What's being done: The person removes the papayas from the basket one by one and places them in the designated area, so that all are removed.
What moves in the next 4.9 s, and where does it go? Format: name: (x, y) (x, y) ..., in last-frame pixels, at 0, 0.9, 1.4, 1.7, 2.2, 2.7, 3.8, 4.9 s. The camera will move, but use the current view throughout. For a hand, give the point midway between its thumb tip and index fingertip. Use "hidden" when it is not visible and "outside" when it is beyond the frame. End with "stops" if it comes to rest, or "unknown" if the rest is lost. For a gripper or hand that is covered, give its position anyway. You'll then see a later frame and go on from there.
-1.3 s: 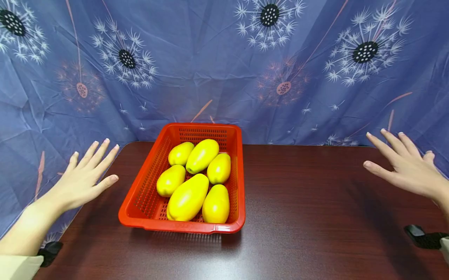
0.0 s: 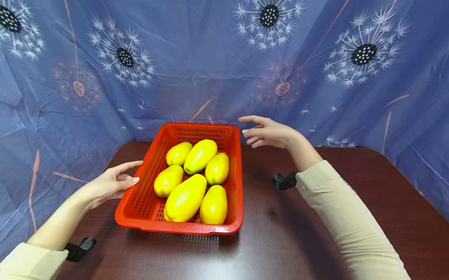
medium yellow papaya: (200, 156) (200, 156) (198, 157) (198, 157) (198, 157) (196, 153) (246, 135) (265, 159)
right hand: (246, 127) (205, 140) (199, 147) (196, 148) (195, 151) (193, 145) (247, 124) (268, 151)

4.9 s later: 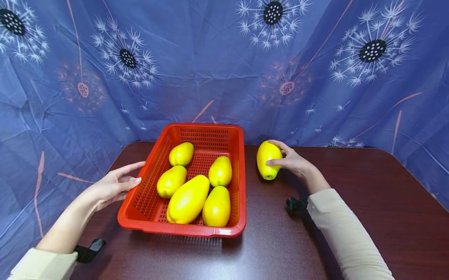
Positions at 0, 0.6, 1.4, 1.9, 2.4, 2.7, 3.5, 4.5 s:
medium yellow papaya: (269, 159) (265, 155) (261, 154) (261, 155) stops
right hand: (272, 152) (268, 147) (269, 148) (269, 148) (271, 148) (271, 148) (276, 137) (216, 154)

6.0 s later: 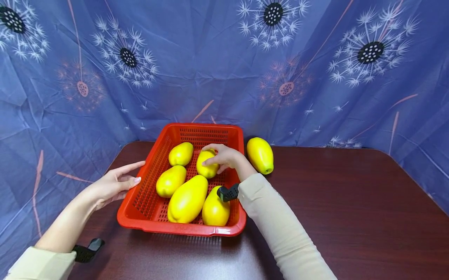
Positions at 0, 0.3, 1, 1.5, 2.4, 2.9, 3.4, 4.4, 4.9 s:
small yellow papaya: (208, 164) (204, 160) (213, 140) (232, 139) (276, 142) (287, 150) (288, 159) (285, 157) (283, 155)
right hand: (205, 157) (204, 153) (219, 131) (241, 129) (284, 132) (296, 142) (296, 152) (291, 149) (292, 150)

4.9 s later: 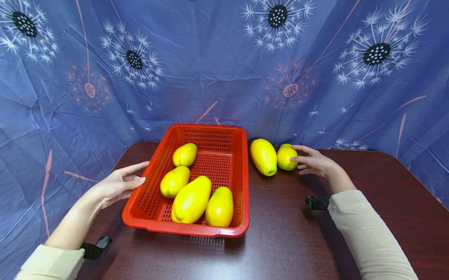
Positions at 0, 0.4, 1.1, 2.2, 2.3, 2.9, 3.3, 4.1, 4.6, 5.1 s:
large yellow papaya: (192, 200) (192, 200) (192, 200) (192, 200) (192, 200) (192, 200) (191, 201) (185, 200) (182, 200) (180, 200)
small yellow papaya: (175, 182) (175, 182) (175, 182) (175, 182) (175, 182) (175, 182) (175, 182) (172, 172) (173, 168) (172, 165)
right hand: (296, 152) (301, 146) (267, 133) (210, 148) (207, 152) (199, 182) (194, 185) (187, 189) (182, 191) (181, 191)

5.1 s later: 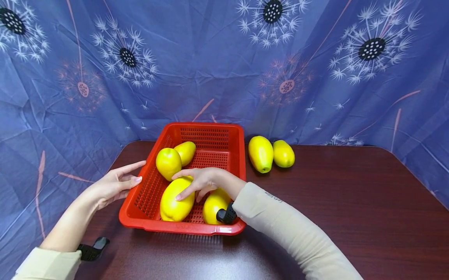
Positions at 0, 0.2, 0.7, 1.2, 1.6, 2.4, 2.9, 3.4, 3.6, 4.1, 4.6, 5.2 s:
large yellow papaya: (177, 199) (177, 199) (176, 196) (173, 192) (173, 188) (175, 178) (186, 169) (206, 159) (217, 156) (241, 155) (259, 160) (272, 177)
small yellow papaya: (168, 163) (168, 164) (168, 154) (169, 152) (176, 175) stops
right hand: (178, 190) (179, 190) (177, 188) (175, 182) (176, 177) (180, 167) (193, 156) (215, 147) (227, 144) (252, 145) (271, 150) (284, 166)

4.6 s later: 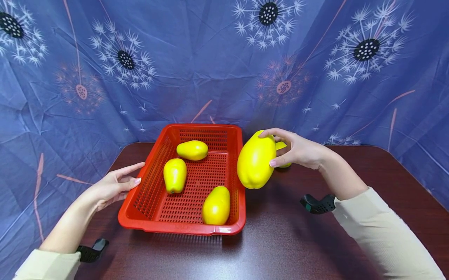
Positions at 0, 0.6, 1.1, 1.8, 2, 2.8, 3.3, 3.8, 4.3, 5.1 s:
large yellow papaya: (256, 160) (270, 177) (272, 195) (270, 195) (269, 194) stops
right hand: (269, 151) (282, 166) (281, 184) (277, 185) (277, 184) (276, 182) (283, 170) (257, 138) (207, 139) (179, 154)

